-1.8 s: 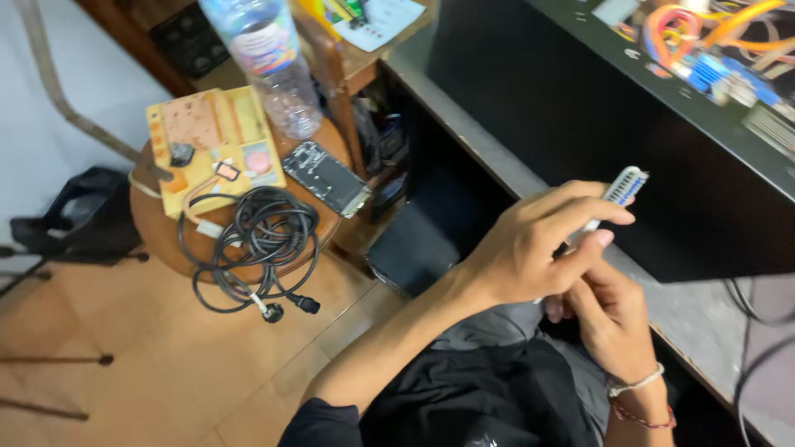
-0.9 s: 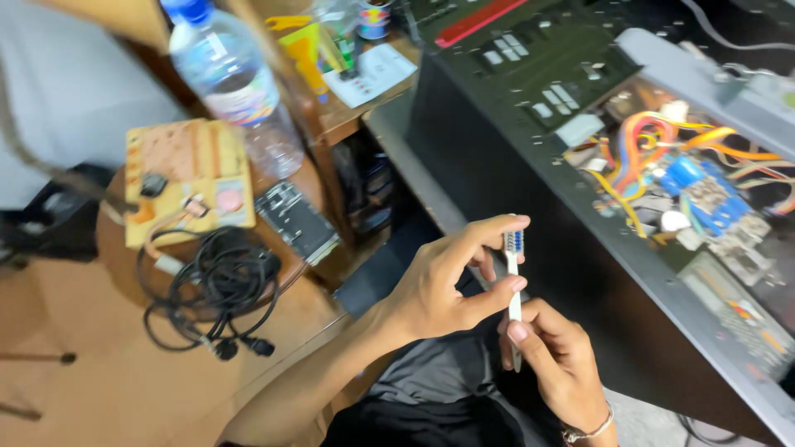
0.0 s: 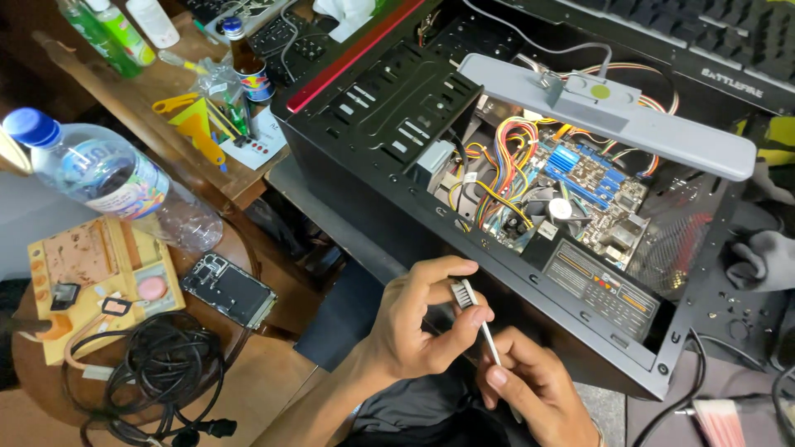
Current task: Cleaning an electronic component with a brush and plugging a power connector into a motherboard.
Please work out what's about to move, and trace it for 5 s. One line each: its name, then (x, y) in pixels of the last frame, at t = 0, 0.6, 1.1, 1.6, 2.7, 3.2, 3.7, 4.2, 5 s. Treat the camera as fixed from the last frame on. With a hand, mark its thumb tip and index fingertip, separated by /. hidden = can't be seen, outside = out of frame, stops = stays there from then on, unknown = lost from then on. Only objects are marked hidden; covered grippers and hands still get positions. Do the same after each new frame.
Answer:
white toothbrush with blue bristles: (483, 329) (599, 406) outside outside outside outside outside outside outside
left hand: (480, 310)/(471, 266) (652, 438)/(677, 408) outside/(768, 427) outside/(722, 440) outside/(739, 437) outside/(748, 444) outside/(739, 442) outside/(738, 445) outside
right hand: (490, 371)/(489, 379) outside/(539, 422) outside outside outside/(733, 441) outside/(725, 442) outside/(720, 440) outside/(733, 445) outside

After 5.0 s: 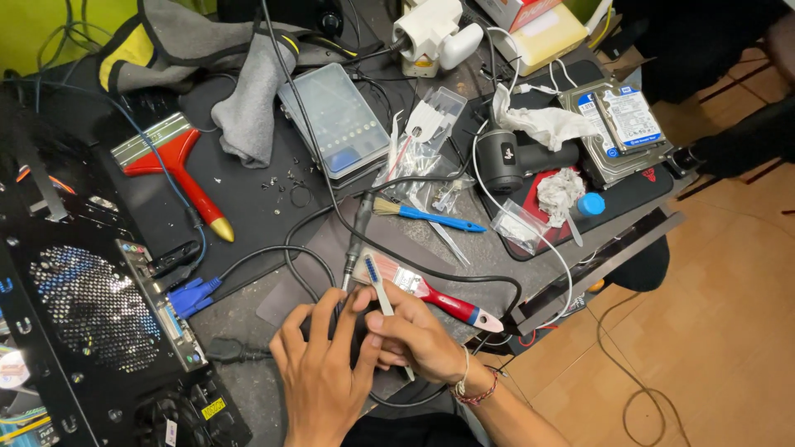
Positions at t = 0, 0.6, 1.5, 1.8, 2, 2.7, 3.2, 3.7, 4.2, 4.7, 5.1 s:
white toothbrush with blue bristles: (384, 300) (382, 304) (344, 333) (263, 403) (191, 393) outside outside outside outside outside outside
left hand: (377, 332)/(361, 297) (372, 337)/(365, 299) (323, 390)/(318, 362) (327, 433)/(244, 383) outside/(199, 419) unknown
right hand: (369, 317)/(359, 311) (367, 322)/(356, 314) (334, 346)/(334, 358) (249, 383)/(268, 431) (178, 427)/(223, 433) outside outside outside outside outside outside

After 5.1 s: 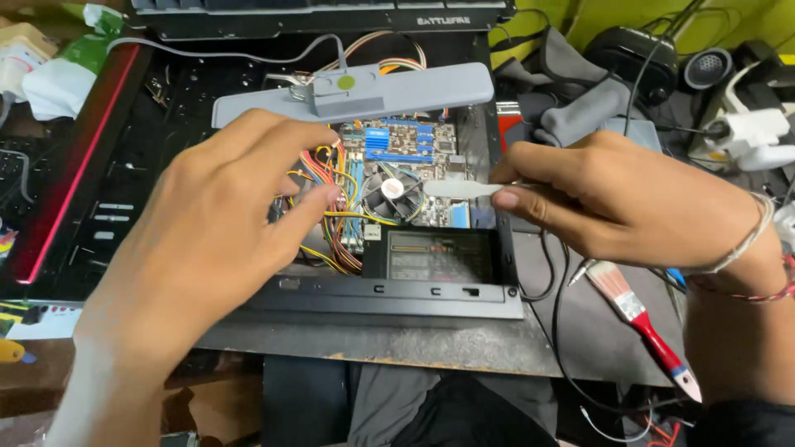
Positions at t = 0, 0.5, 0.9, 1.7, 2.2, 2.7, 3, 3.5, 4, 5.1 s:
white toothbrush with blue bristles: (482, 190) (402, 147) (374, 143) (378, 128) (378, 141) (381, 133) (388, 130) (389, 141) (385, 166) (393, 166)
left hand: (325, 191)/(334, 144) (335, 189)/(348, 188) (325, 212)/(344, 216) (313, 196)/(326, 202) (345, 252)/(351, 249) (323, 206)/(323, 208) (325, 181)/(355, 185) (311, 168)/(348, 178) (315, 153)/(354, 173) (313, 157)/(345, 177)
right hand: (505, 203)/(502, 205) (413, 147)/(420, 163) (380, 143)/(391, 159) (391, 131)/(415, 139) (383, 146)/(421, 148) (387, 136)/(410, 147) (398, 131)/(413, 144) (395, 139)/(401, 153) (401, 156)/(383, 168) (405, 152)/(401, 170)

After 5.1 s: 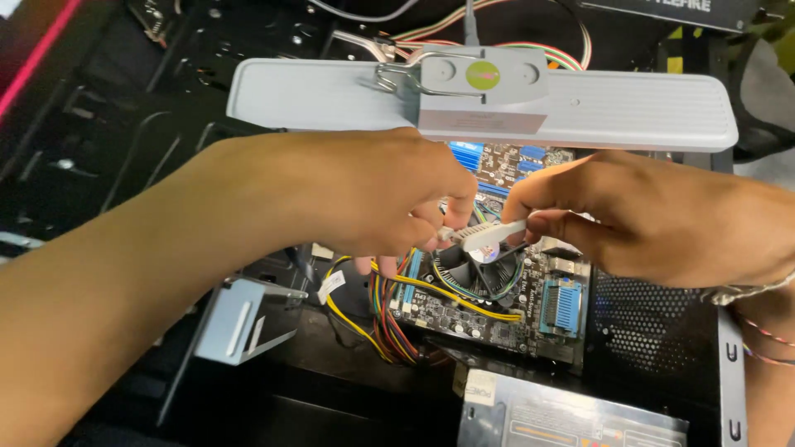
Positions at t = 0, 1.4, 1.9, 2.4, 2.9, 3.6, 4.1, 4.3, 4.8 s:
white toothbrush with blue bristles: (507, 231) (502, 230) (497, 256) (497, 242) (504, 241) (507, 241) (504, 245) (498, 253) (507, 248)
small white fan power connector with wires: (445, 233) (448, 232) (448, 234) (445, 239) (447, 251) stops
left hand: (396, 212)/(437, 248) (407, 215)/(435, 237) (427, 235)/(438, 235) (421, 238)/(433, 243) (440, 264)/(439, 257) (427, 234)/(438, 258) (421, 236)/(432, 259) (426, 227)/(445, 260) (415, 236)/(432, 261)
right hand: (537, 217)/(516, 237) (546, 225)/(513, 238) (530, 250)/(498, 255) (541, 248)/(504, 244) (537, 236)/(510, 241) (540, 234)/(529, 256) (539, 238)/(527, 266) (539, 252)/(497, 251) (544, 238)/(537, 271)

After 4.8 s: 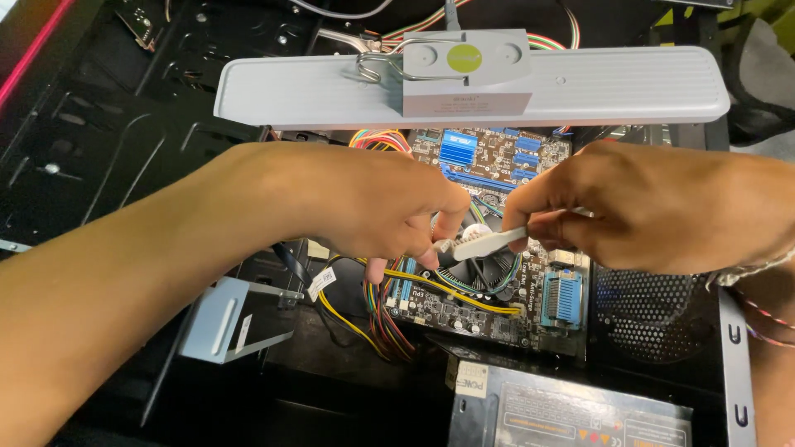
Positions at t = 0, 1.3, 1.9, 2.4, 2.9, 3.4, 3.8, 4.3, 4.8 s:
white toothbrush with blue bristles: (502, 238) (498, 222) (498, 256) (496, 255) (502, 265) (492, 259) (493, 264) (495, 265) (489, 248)
small white fan power connector with wires: (442, 246) (448, 251) (450, 259) (450, 262) (453, 263) (451, 263) (452, 268) (456, 268) (444, 258)
left hand: (405, 228)/(425, 254) (439, 264)/(420, 238) (438, 276)/(426, 252) (441, 277)/(424, 254) (440, 275)/(425, 257) (430, 262)/(429, 264) (440, 272)/(428, 265) (440, 275)/(426, 262) (430, 255)/(431, 268)
right hand: (538, 226)/(534, 260) (511, 221)/(570, 244) (521, 247)/(510, 277) (521, 247)/(529, 280) (529, 249)/(522, 281) (524, 245)/(497, 263) (519, 251)/(486, 273) (531, 248)/(499, 275) (526, 232)/(494, 260)

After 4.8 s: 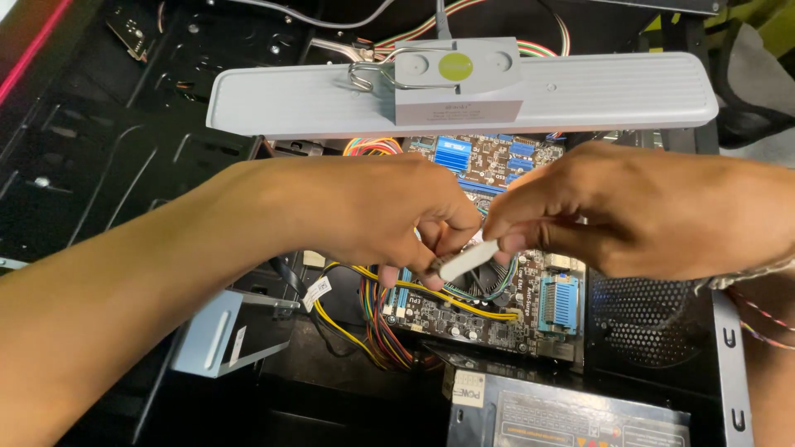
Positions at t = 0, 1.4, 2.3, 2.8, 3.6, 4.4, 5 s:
white toothbrush with blue bristles: (482, 252) (483, 254) (483, 254) (495, 284) (501, 270) (493, 286) (492, 289)
small white fan power connector with wires: (437, 263) (440, 264) (440, 265) (446, 283) (447, 277) (454, 285) (451, 286)
left hand: (423, 260)/(424, 273) (430, 274)/(423, 267) (425, 264)/(423, 267) (425, 279)/(428, 282) (423, 273)/(437, 280) (437, 285)/(448, 288) (431, 287)/(441, 285)
right hand: (518, 236)/(488, 264) (532, 238)/(488, 264) (525, 239)/(494, 263) (535, 260)/(492, 281) (515, 266)/(489, 282) (520, 271)/(495, 292) (522, 269)/(503, 295)

